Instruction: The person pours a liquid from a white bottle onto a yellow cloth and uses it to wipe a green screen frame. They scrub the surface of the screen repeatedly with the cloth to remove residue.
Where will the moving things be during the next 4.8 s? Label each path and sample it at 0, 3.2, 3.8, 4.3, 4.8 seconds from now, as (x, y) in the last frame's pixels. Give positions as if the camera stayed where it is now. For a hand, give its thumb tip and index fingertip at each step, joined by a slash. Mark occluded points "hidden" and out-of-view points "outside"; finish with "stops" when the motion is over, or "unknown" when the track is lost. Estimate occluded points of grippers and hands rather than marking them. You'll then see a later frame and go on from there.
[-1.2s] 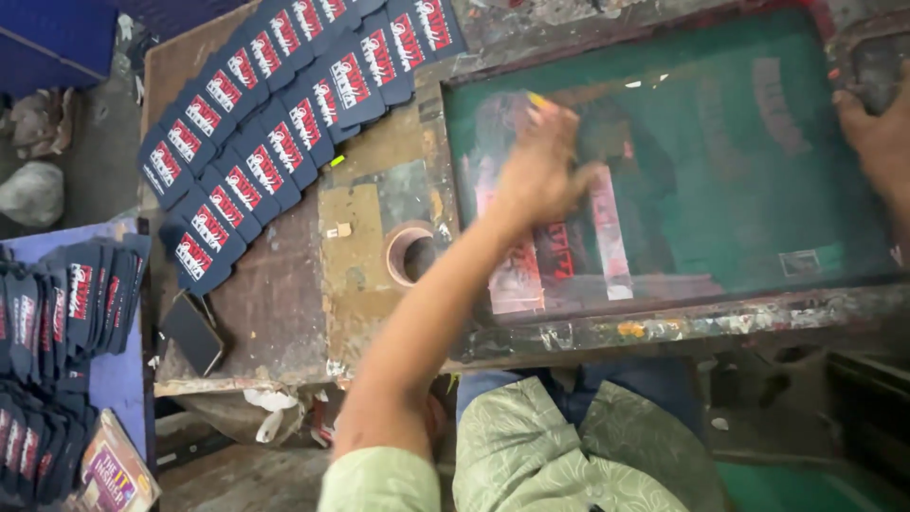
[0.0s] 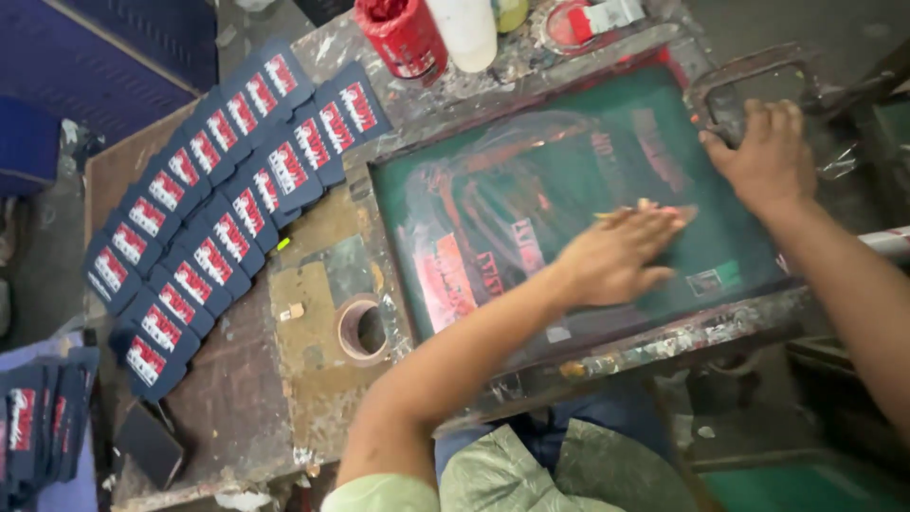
yellow cloth stained with red ink: (657, 213) (553, 348) (562, 261) (574, 295) (558, 272)
left hand: (655, 262)/(660, 208) (551, 345)/(546, 341) (568, 293)/(563, 281) (560, 311)/(577, 299) (535, 291)/(554, 270)

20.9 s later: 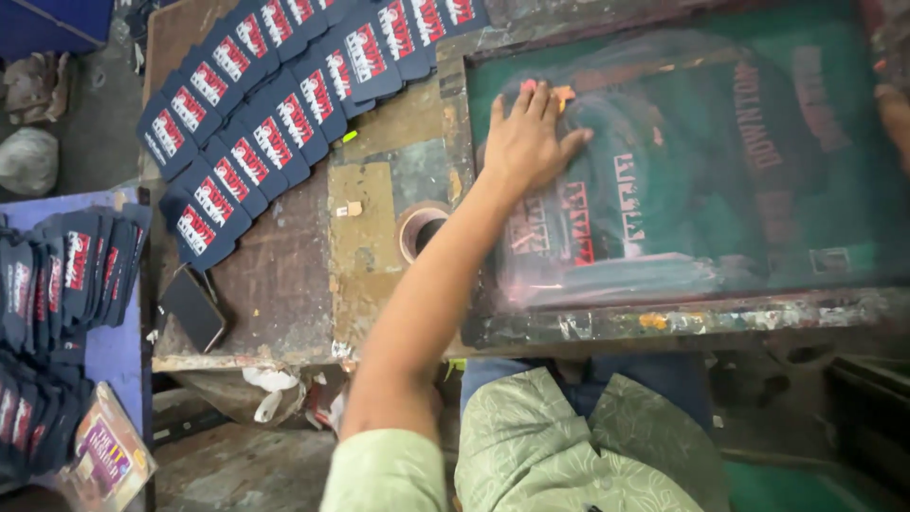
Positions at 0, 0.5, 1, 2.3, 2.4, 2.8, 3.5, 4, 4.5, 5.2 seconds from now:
yellow cloth stained with red ink: (552, 95) (552, 93) (550, 118) (591, 128) (603, 183) (590, 160) (554, 132) (533, 129) (530, 133) (558, 211)
left hand: (589, 139)/(556, 91) (586, 142)/(552, 89) (583, 166)/(551, 112) (632, 191)/(602, 126) (624, 238)/(602, 169) (620, 227)/(586, 163) (598, 193)/(565, 135) (578, 186)/(543, 129) (579, 187)/(533, 129) (594, 259)/(557, 193)

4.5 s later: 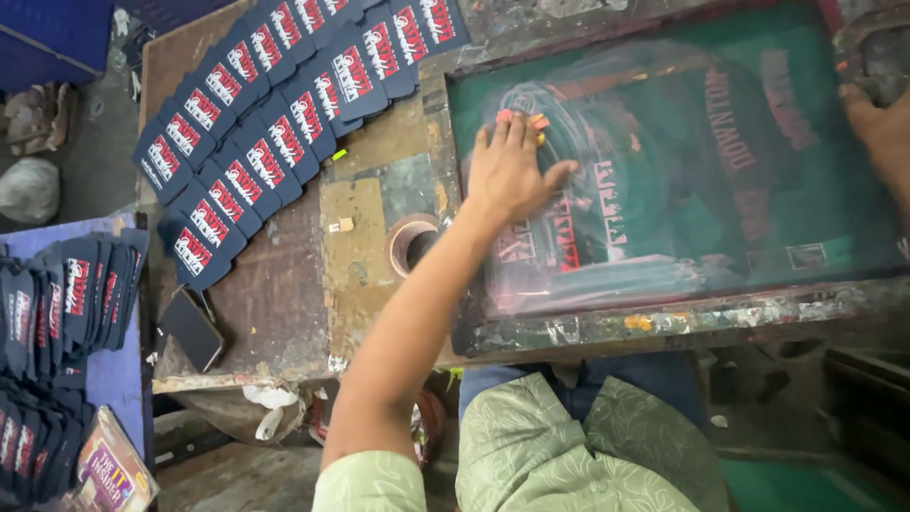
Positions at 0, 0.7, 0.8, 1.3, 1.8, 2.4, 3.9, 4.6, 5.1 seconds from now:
yellow cloth stained with red ink: (526, 124) (556, 199) (547, 172) (615, 141) (629, 115) (657, 155) (641, 171) (601, 123) (649, 141)
left hand: (576, 175)/(529, 120) (593, 246)/(554, 183) (583, 224)/(549, 164) (645, 203)/(624, 142) (658, 180)/(634, 119) (682, 226)/(659, 156) (654, 232)/(643, 168) (603, 145)/(602, 129) (657, 140)/(641, 138)

